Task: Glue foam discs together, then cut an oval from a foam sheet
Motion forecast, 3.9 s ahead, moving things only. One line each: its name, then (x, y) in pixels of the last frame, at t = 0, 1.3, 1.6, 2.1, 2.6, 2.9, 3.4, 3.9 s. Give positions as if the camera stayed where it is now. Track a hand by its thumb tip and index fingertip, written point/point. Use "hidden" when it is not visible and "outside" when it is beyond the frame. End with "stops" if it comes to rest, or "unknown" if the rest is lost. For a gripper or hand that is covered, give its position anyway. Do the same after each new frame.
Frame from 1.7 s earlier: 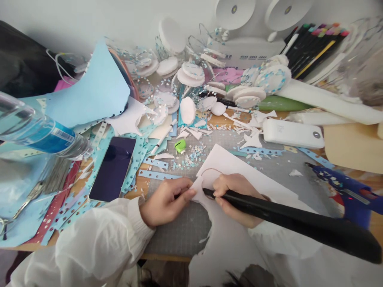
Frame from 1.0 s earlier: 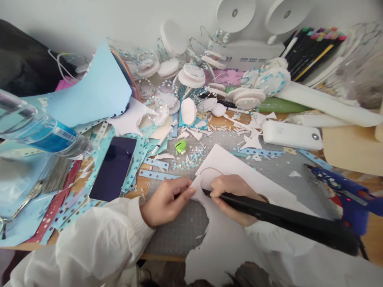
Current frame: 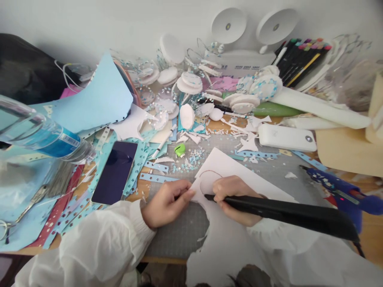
white foam sheet: (229, 226) (211, 233) (205, 224) (201, 220) (202, 221) (201, 222) (201, 222) (201, 225)
black utility knife: (277, 211) (287, 203) (268, 194) (268, 202) (258, 205) (258, 201) (261, 198) (269, 194)
left hand: (197, 189)/(190, 202) (197, 202)/(185, 203) (197, 204)/(184, 198) (196, 202)/(184, 199) (196, 202)/(184, 198) (197, 203)/(184, 199) (197, 206)/(184, 200) (198, 210)/(185, 202)
right hand: (220, 206)/(225, 208) (233, 184)/(235, 172) (220, 178)/(224, 176) (215, 187)/(219, 184) (207, 188)/(210, 184) (209, 188)/(211, 187) (214, 194)/(215, 194) (223, 199)/(220, 199)

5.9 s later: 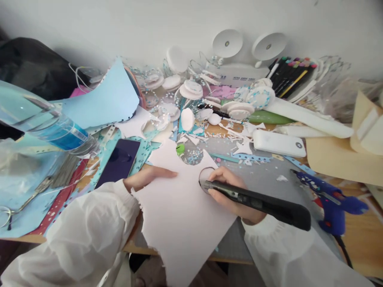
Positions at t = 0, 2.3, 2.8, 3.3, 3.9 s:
white foam sheet: (183, 209) hidden (186, 157) (187, 159) (189, 163)
black utility knife: (254, 202) (271, 191) (273, 216) (274, 207) (280, 216)
right hand: (210, 189)/(212, 185) (228, 194)/(226, 190) (225, 174)/(229, 170) (228, 176)/(231, 175) (225, 179)/(229, 179)

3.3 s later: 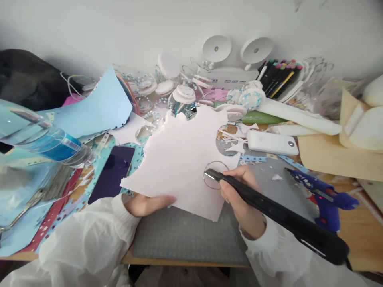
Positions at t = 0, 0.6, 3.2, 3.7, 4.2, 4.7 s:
white foam sheet: (183, 163) (185, 167) hidden (191, 178) (191, 180) (191, 181)
black utility knife: (269, 209) (276, 220) (266, 207) (271, 203) (265, 195) (267, 195)
left hand: (175, 195)/(175, 179) (179, 203)/(179, 188) unknown
right hand: (223, 180)/(226, 178) (221, 183)/(225, 182) (212, 192)/(218, 195) (217, 195)/(223, 200) (215, 198)/(224, 201) (219, 205)/(225, 208)

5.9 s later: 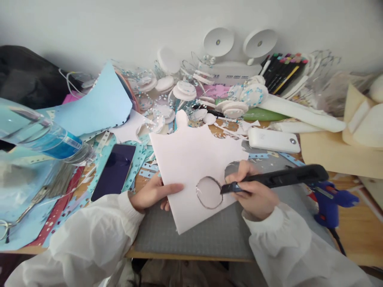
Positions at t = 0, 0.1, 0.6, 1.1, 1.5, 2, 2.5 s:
white foam sheet: (193, 166) (193, 166) (177, 184) (187, 226) (176, 208) (95, 86) (90, 91)
black utility knife: (274, 179) (286, 182) (239, 193) (249, 189) stops
white foam oval: hidden hidden hidden (213, 275) (218, 261) (230, 219) (231, 205)
left hand: (186, 187)/(178, 198) (184, 186)/(179, 197) (163, 212)/(164, 207) (151, 277)/(165, 245) (138, 264)/(153, 229) (110, 110)/(116, 110) (100, 110)/(105, 110)
right hand: (238, 179)/(240, 183) (245, 172)/(247, 176) (251, 175)/(243, 168) (240, 256)/(212, 244) (241, 276)/(222, 244) (235, 228)/(227, 207) (233, 211)/(232, 200)

